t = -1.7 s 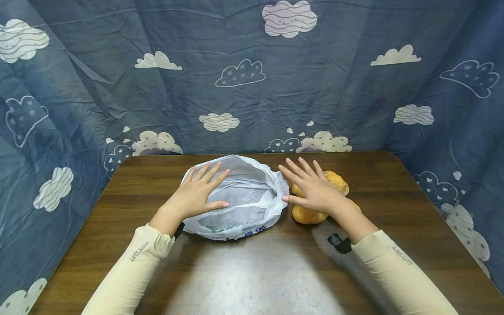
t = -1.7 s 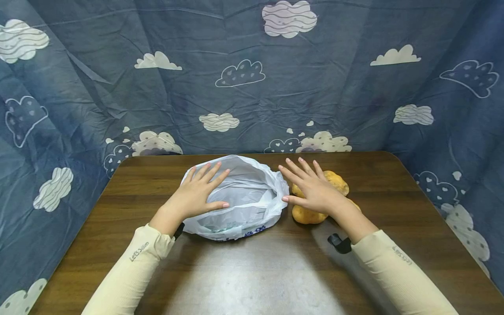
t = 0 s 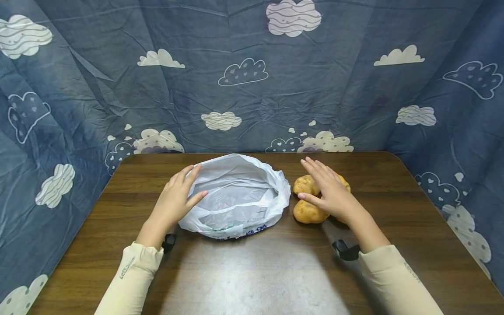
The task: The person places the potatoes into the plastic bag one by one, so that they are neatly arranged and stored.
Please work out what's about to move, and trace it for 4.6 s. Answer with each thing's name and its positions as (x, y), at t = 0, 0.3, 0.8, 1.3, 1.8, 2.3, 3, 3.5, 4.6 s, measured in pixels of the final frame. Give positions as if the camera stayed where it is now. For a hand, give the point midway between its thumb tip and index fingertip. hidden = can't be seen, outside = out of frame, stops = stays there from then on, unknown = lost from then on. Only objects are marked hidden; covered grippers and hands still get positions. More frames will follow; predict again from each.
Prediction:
smooth yellow potato: hidden hidden (344, 210) (344, 210) (345, 210) (345, 209) (350, 203) (351, 197) (315, 181)
left hand: (212, 179) (203, 180) (194, 184) (192, 190) (193, 195) stops
right hand: (307, 178) (318, 179) (342, 189) (354, 199) (355, 205) (355, 207) (362, 202) (364, 198) (327, 181)

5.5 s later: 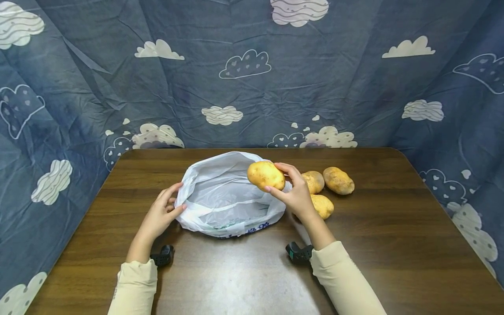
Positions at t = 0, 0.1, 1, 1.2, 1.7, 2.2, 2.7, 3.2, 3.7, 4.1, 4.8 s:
smooth yellow potato: (266, 176) (260, 178) (227, 182) (222, 182) (218, 184) stops
right hand: (278, 176) (272, 178) (236, 181) (232, 181) (228, 181) (225, 182) (226, 180) (230, 177) (243, 173) (263, 168) (302, 166)

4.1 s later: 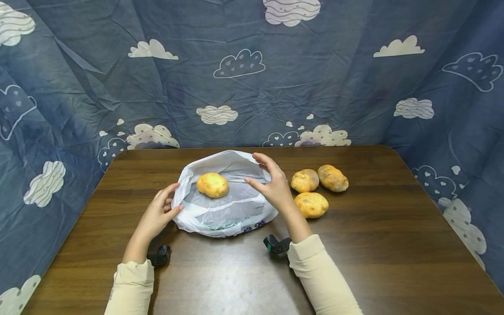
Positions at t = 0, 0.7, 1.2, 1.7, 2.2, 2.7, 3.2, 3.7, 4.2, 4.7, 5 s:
lumpy brown-patched potato: (333, 179) (333, 179) (333, 179) (333, 179) (333, 179) (333, 178) (335, 173) (335, 167) (323, 161) (300, 162) (280, 166)
right hand: (258, 167) (297, 164) (324, 167) (343, 173) (344, 178) (343, 179) (346, 176) (347, 172) (335, 168) (313, 169) (295, 172)

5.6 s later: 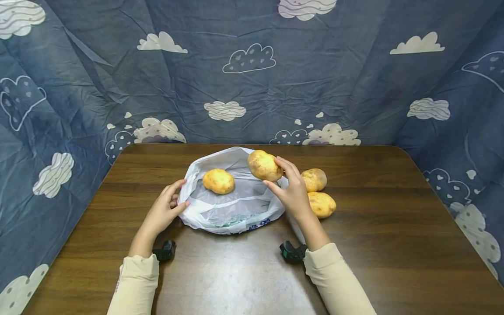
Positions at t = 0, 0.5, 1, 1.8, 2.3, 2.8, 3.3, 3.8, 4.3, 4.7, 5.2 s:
lumpy brown-patched potato: (265, 166) (248, 166) (245, 170) (246, 174) stops
right hand: (277, 171) (259, 169) (255, 171) (255, 175) (253, 173) (258, 172) (278, 173) (299, 176) (318, 180) (330, 188) (331, 197)

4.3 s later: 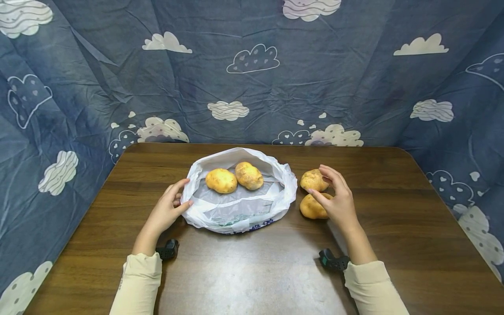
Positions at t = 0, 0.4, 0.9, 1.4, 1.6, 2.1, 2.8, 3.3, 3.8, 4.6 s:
large oval yellow potato: (317, 207) (317, 207) (317, 207) (319, 205) (320, 205) (321, 201) (309, 193) (290, 188) (263, 185) (231, 191)
right hand: (321, 181) (333, 188) (334, 197) (334, 200) (334, 200) (336, 197) (325, 190) (306, 186) (279, 184) (246, 187)

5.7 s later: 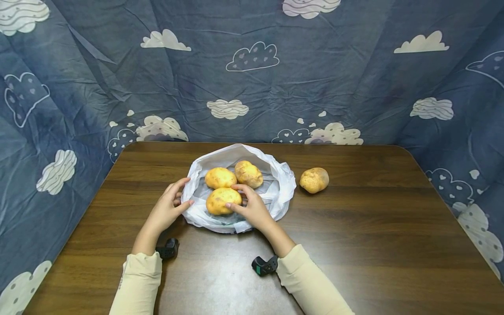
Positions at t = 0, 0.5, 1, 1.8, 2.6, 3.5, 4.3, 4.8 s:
right hand: (237, 195) (237, 195) (242, 189) (280, 171) (317, 164) (326, 171) stops

